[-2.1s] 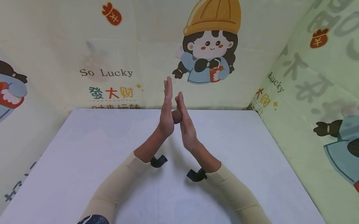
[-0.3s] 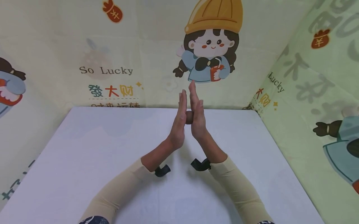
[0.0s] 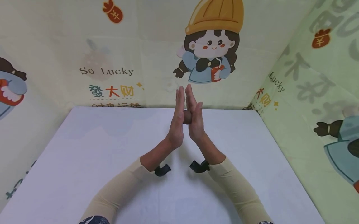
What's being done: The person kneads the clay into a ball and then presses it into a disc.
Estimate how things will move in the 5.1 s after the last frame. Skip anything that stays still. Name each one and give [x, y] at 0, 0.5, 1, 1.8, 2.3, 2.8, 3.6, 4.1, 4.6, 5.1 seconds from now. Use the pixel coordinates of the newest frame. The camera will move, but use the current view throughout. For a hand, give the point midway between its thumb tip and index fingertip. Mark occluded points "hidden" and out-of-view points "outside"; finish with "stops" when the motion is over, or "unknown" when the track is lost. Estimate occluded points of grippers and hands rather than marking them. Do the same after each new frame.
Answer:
brown clay ball: [187, 117] [179, 115] [185, 116] [193, 116] [190, 114] [183, 115] [187, 117] [193, 118] [189, 117] [183, 118]
left hand: [182, 100] [172, 89] [180, 95] [189, 102] [186, 94] [177, 88] [184, 98] [188, 104] [184, 100] [177, 94]
right hand: [194, 92] [187, 99] [193, 95] [204, 86] [198, 90] [191, 97] [195, 96] [202, 89] [196, 93] [188, 99]

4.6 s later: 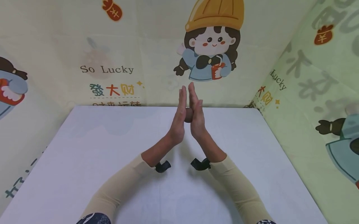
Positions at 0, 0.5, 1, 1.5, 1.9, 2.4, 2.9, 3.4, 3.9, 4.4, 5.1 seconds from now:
brown clay ball: [188, 115] [182, 116] [177, 114] [187, 116] [192, 117] [183, 117] [179, 116] [186, 117] [191, 117] [183, 116] [179, 117]
left hand: [184, 98] [176, 91] [171, 84] [183, 97] [186, 102] [176, 90] [174, 88] [184, 97] [187, 103] [178, 90] [174, 87]
right hand: [195, 91] [187, 96] [183, 102] [192, 92] [195, 89] [188, 99] [185, 103] [194, 95] [200, 89] [190, 99] [184, 106]

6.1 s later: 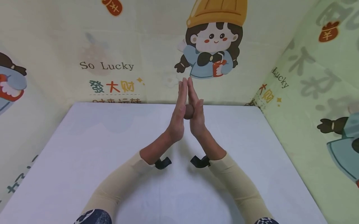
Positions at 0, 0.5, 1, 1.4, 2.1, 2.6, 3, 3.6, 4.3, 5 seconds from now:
brown clay ball: [188, 112] [180, 111] [181, 113] [187, 114] [190, 116] [180, 114] [173, 111] [183, 112] [187, 113] [180, 110]
left hand: [183, 91] [173, 82] [174, 83] [183, 93] [185, 101] [173, 87] [165, 76] [180, 87] [183, 96] [177, 85]
right hand: [194, 88] [186, 94] [188, 98] [194, 93] [198, 87] [186, 95] [179, 102] [189, 92] [194, 86] [185, 92]

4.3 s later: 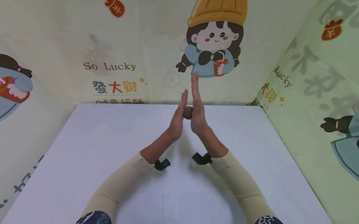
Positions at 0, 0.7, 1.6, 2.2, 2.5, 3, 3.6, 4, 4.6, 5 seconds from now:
brown clay ball: [188, 113] [181, 109] [182, 111] [189, 112] [188, 111] [181, 110] [183, 112] [188, 114] [186, 114] [182, 114]
left hand: [184, 96] [178, 84] [179, 83] [186, 93] [185, 91] [174, 80] [183, 87] [186, 94] [182, 93] [178, 90]
right hand: [195, 85] [186, 92] [189, 95] [197, 87] [196, 86] [186, 99] [186, 97] [193, 90] [188, 96] [185, 101]

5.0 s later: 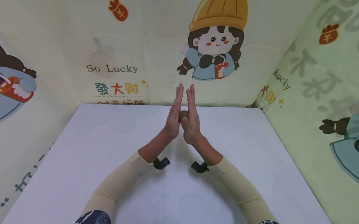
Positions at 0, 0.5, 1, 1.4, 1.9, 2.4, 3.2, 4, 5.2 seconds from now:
brown clay ball: [183, 116] [180, 116] [181, 117] [186, 113] [189, 117] [190, 122] [187, 122] [191, 123] hidden
left hand: [179, 92] [173, 86] [180, 89] [186, 93] [186, 96] [184, 97] [187, 96] [188, 104] [177, 115]

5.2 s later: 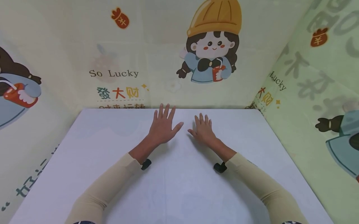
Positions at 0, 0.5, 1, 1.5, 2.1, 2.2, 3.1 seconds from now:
left hand: [177, 115] [172, 116] [169, 119] unknown

